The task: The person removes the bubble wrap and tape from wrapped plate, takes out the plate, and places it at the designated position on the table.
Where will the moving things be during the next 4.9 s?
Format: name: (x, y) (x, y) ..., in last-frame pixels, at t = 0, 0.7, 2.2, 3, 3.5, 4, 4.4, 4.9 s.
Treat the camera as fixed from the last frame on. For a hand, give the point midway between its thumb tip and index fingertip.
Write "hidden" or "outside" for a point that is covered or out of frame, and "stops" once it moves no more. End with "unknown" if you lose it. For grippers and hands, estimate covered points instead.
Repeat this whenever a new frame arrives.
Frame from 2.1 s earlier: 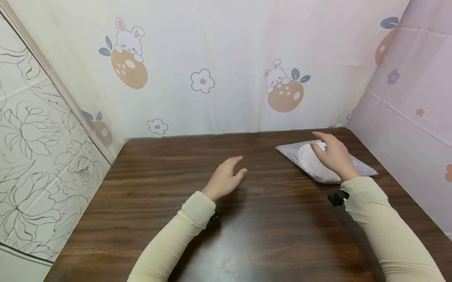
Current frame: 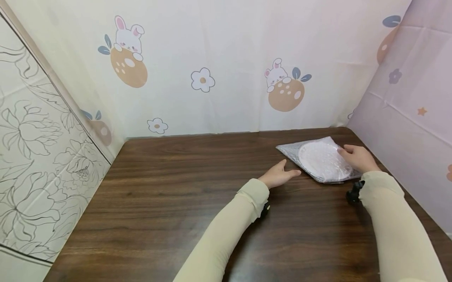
white round plate: (326, 161) (318, 164) (295, 166) (279, 168) (268, 168) (260, 169) (255, 170) (248, 173)
clear bubble wrap sheet: (326, 160) (318, 162) (296, 164) (280, 166) (269, 167) (262, 168) (255, 169) (249, 171)
right hand: (351, 147) (342, 149) (318, 154) (303, 156) (292, 157) (284, 159) (278, 160) (271, 161)

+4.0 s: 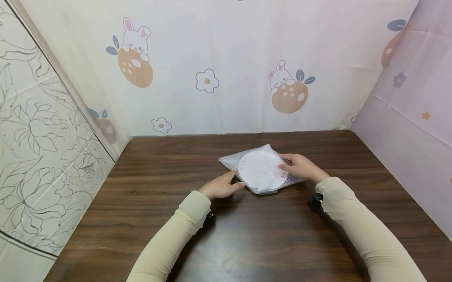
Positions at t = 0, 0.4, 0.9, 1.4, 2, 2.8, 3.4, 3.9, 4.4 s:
white round plate: (262, 170) (256, 171) (250, 173) stops
clear bubble wrap sheet: (263, 168) (257, 169) (251, 172) (249, 173) stops
left hand: (247, 176) (241, 178) (234, 181) (231, 181) (232, 168) unknown
right hand: (286, 161) (280, 162) (273, 163) (272, 164) (274, 163) (271, 167) (272, 165) (272, 171) (270, 190)

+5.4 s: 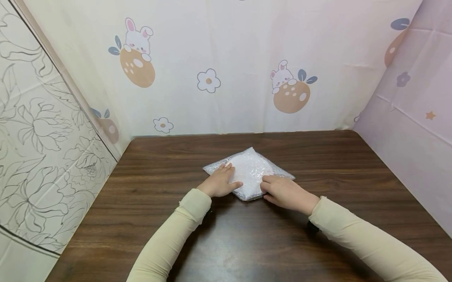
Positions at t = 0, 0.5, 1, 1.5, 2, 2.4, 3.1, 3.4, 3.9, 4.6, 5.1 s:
right hand: (273, 197) (272, 197) (272, 196) (270, 196) (268, 194) (268, 193) (268, 191) (268, 191) (269, 189) (271, 182) (271, 183)

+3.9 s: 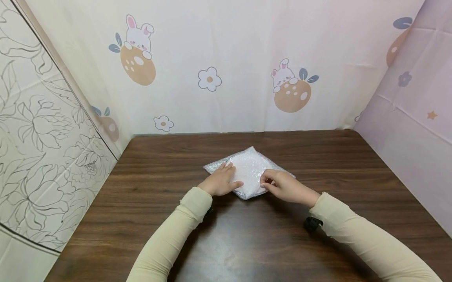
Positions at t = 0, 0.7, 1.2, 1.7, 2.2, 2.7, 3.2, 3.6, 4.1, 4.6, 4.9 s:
right hand: (269, 188) (272, 181) (272, 182) (273, 183) (275, 174) (278, 158) (278, 163) (276, 168) stops

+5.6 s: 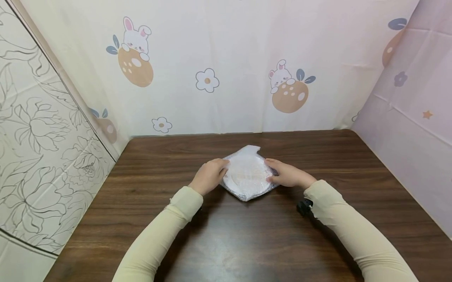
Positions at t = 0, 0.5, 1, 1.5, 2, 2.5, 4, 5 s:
left hand: (235, 166) (226, 156) (220, 149) (216, 146) (214, 137) (228, 144) (230, 157) (229, 153)

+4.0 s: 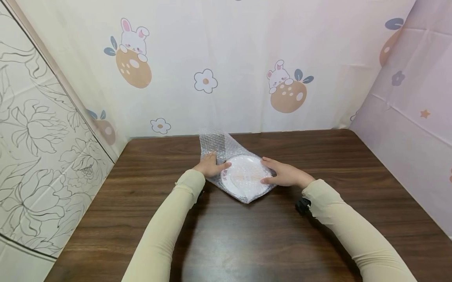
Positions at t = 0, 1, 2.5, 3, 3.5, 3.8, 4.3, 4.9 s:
left hand: (229, 158) (228, 154) (241, 178) stops
right hand: (269, 171) (268, 170) (269, 170) (267, 164) (265, 163) (269, 157) (274, 148) (281, 143)

